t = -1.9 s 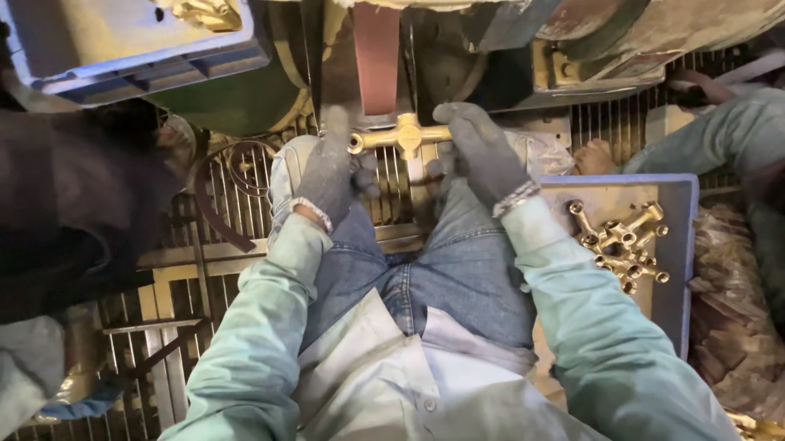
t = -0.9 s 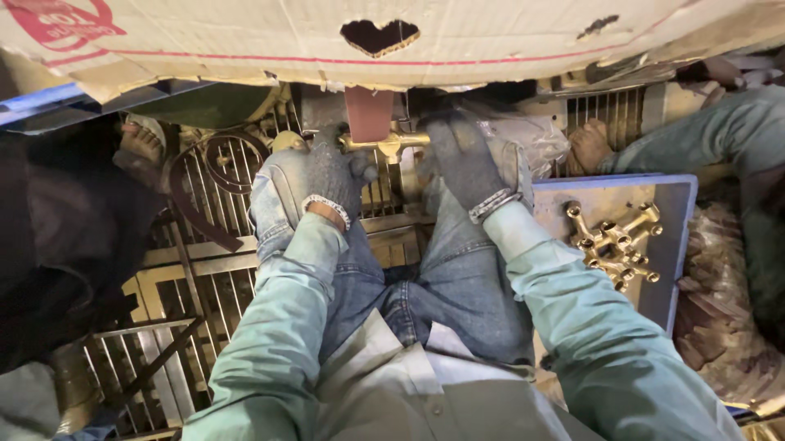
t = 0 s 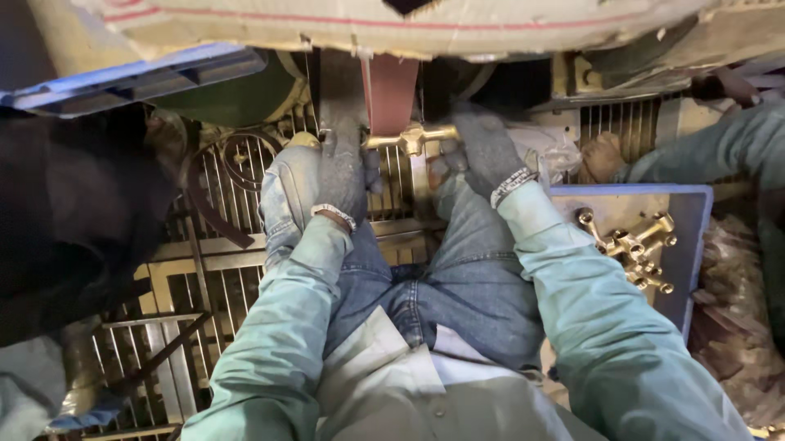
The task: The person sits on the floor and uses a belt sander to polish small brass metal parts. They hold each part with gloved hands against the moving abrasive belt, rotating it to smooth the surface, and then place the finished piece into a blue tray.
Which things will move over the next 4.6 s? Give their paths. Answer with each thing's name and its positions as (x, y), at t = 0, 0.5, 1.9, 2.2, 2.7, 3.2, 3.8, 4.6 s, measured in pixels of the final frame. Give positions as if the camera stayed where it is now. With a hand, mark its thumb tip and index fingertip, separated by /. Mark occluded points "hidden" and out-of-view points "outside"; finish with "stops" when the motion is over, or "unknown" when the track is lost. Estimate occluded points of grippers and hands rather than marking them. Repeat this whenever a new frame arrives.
brass cross-shaped tap body: (411, 138) (388, 174) (368, 145) (363, 151) (360, 152) (423, 242) (416, 250) (415, 162)
left hand: (346, 124)/(362, 134) (336, 188)/(330, 159) (329, 144)/(326, 142) (318, 133)/(333, 153) (289, 129)/(320, 133) (389, 263)/(386, 246) (338, 253)/(355, 240) (404, 173)/(399, 176)
right hand: (450, 132)/(457, 114) (449, 156)/(430, 153) (417, 167)/(415, 157) (408, 144)/(400, 147) (408, 148)/(406, 142) (417, 274)/(424, 251) (409, 281)/(415, 229) (415, 180)/(411, 148)

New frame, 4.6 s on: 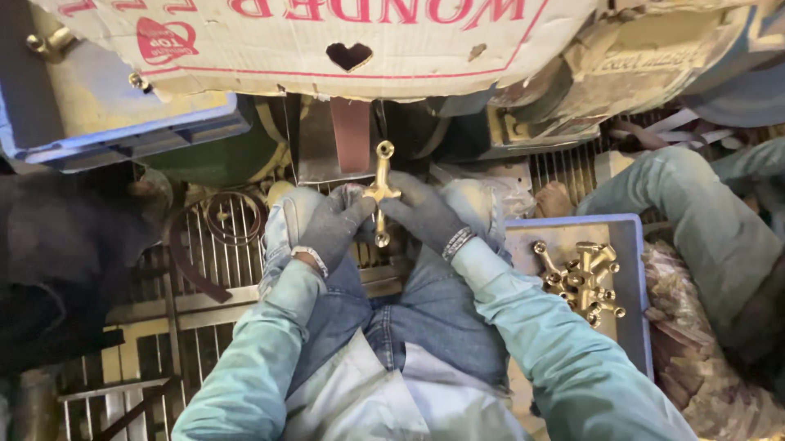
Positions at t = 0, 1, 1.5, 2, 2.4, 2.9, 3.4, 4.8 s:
brass cross-shaped tap body: (381, 192) (386, 203) (388, 195) (405, 235) (385, 198) (375, 197) stops
left hand: (372, 201)/(368, 205) (372, 196)/(374, 191) (367, 198)/(369, 200) (326, 213)/(346, 220) (328, 197)/(341, 212) (323, 177)/(329, 186) stops
right hand: (383, 208)/(378, 181) (387, 184)/(382, 187) (392, 189)/(392, 181) (420, 239)/(394, 231) (420, 189)/(411, 195) (392, 198)/(389, 193) (392, 197)/(385, 183) (394, 188)/(399, 193)

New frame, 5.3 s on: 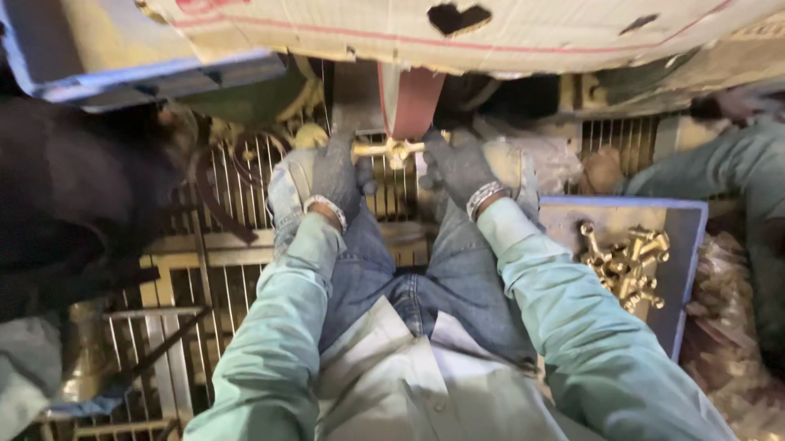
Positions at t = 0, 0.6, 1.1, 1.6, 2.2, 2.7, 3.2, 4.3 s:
brass cross-shaped tap body: (396, 149) (374, 196) (197, 12) (197, 12) (197, 12) (197, 12) (197, 12) hidden
brass cross-shaped tap body: hidden (645, 315) (645, 315) (643, 291) (642, 271) (622, 285) (478, 252) (425, 147)
left hand: (342, 131)/(354, 138) (337, 165)/(345, 142) (202, 99)/(200, 92) (409, 197)/(419, 198) (396, 173)/(397, 191) (398, 170)/(407, 184) (409, 196)/(421, 208) (358, 131)/(377, 146)
right hand: (426, 138)/(432, 154) (398, 274)/(404, 233) (412, 256)/(415, 233) (614, 208)/(634, 189) (615, 267)/(649, 267) (625, 259)/(621, 256) (470, 246)/(470, 193) (473, 149)/(465, 147)

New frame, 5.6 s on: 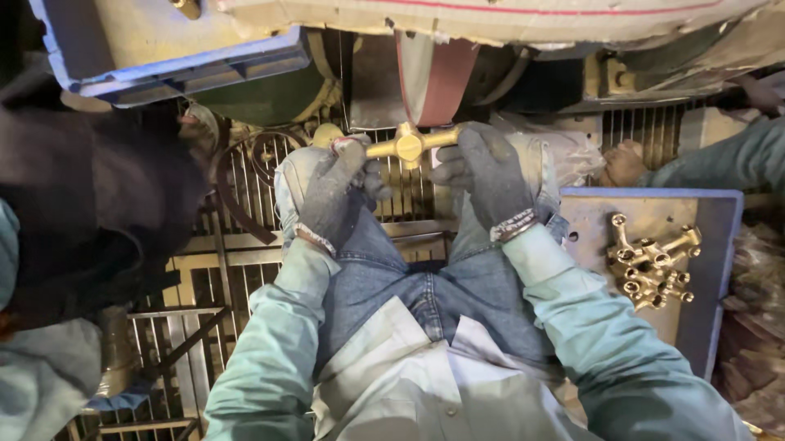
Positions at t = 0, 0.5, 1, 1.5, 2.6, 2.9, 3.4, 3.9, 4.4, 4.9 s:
brass cross-shaped tap body: (410, 146) (397, 137) (396, 161) (426, 137) (434, 127) (436, 124) (452, 136) (407, 147) (402, 136) (398, 139)
left hand: (355, 144)/(367, 140) (379, 146)/(375, 144) (378, 174)/(373, 170) (409, 166)/(390, 146) (369, 133)/(381, 140) (379, 129)/(392, 137) (404, 151)/(379, 108) (364, 152)/(360, 148) (364, 133)/(362, 131) (353, 121)/(358, 136)
right hand: (472, 131)/(457, 128) (416, 169)/(419, 165) (406, 183)/(409, 164) (474, 142)/(470, 142) (466, 143)/(465, 130) (467, 132)/(470, 123) (498, 132)/(489, 117) (459, 121)/(439, 134) (423, 151)/(419, 133) (448, 163)/(448, 162)

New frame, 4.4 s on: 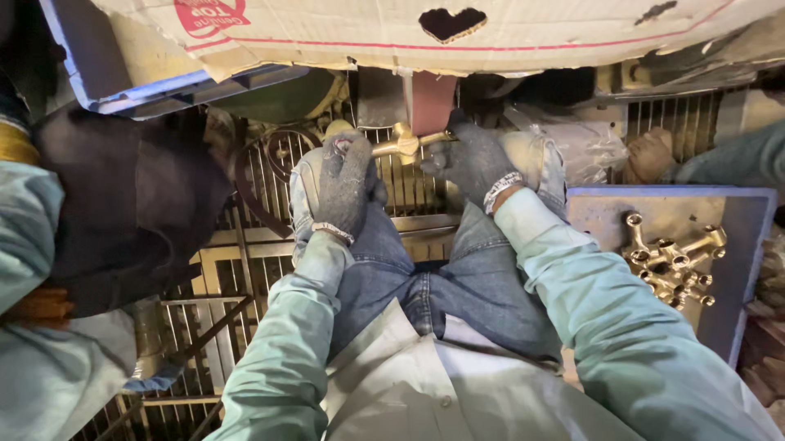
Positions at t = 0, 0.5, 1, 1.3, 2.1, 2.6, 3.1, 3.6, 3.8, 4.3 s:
brass cross-shaped tap body: (406, 145) (402, 147) (402, 146) (410, 144) (460, 231) (441, 148) (440, 148) (439, 136) (442, 138) (467, 153)
left hand: (366, 145)/(365, 142) (356, 132)/(362, 146) (371, 151)/(370, 141) (360, 130)/(363, 130) (411, 198)/(421, 200) (429, 169)/(410, 146) (388, 126)/(401, 135) (375, 121)/(391, 138) (385, 131)/(401, 145) (409, 168)/(389, 132)
right hand: (428, 159)/(425, 140) (455, 170)/(455, 170) (449, 164)/(449, 163) (461, 142)/(449, 152) (476, 253)/(477, 229) (492, 140)/(483, 134) (486, 140)/(481, 136) (482, 149)/(473, 127) (481, 144)/(476, 129) (511, 141)/(506, 133)

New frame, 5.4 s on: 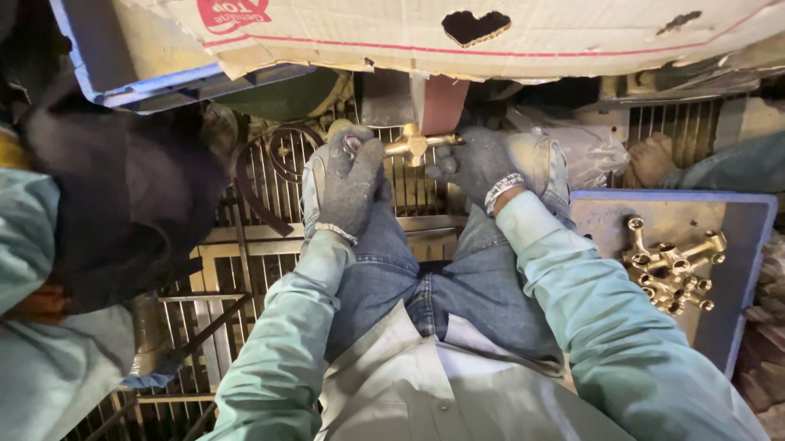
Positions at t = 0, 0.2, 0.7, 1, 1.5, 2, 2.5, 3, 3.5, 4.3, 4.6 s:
brass cross-shaped tap body: (415, 143) (410, 141) (404, 142) (404, 142) (470, 194) (443, 137) (443, 144) (443, 129) (455, 237) (427, 136) (423, 132)
left hand: (378, 149)/(374, 147) (369, 134)/(369, 138) (346, 136)/(364, 140) (354, 126)/(362, 126) (407, 207)/(404, 173) (427, 150)/(427, 138) (434, 145)/(435, 141) (427, 136)/(430, 141) (407, 188)/(419, 194) (376, 106)/(387, 132) (373, 107)/(379, 122)
right hand: (432, 169)/(431, 151) (448, 167)/(436, 149) (452, 163)/(457, 160) (458, 137)/(453, 151) (462, 220)/(475, 161) (443, 148)/(442, 119) (450, 144)/(449, 144) (448, 137)/(448, 133) (474, 237)/(451, 211) (458, 162)/(454, 141) (458, 142)/(448, 137)

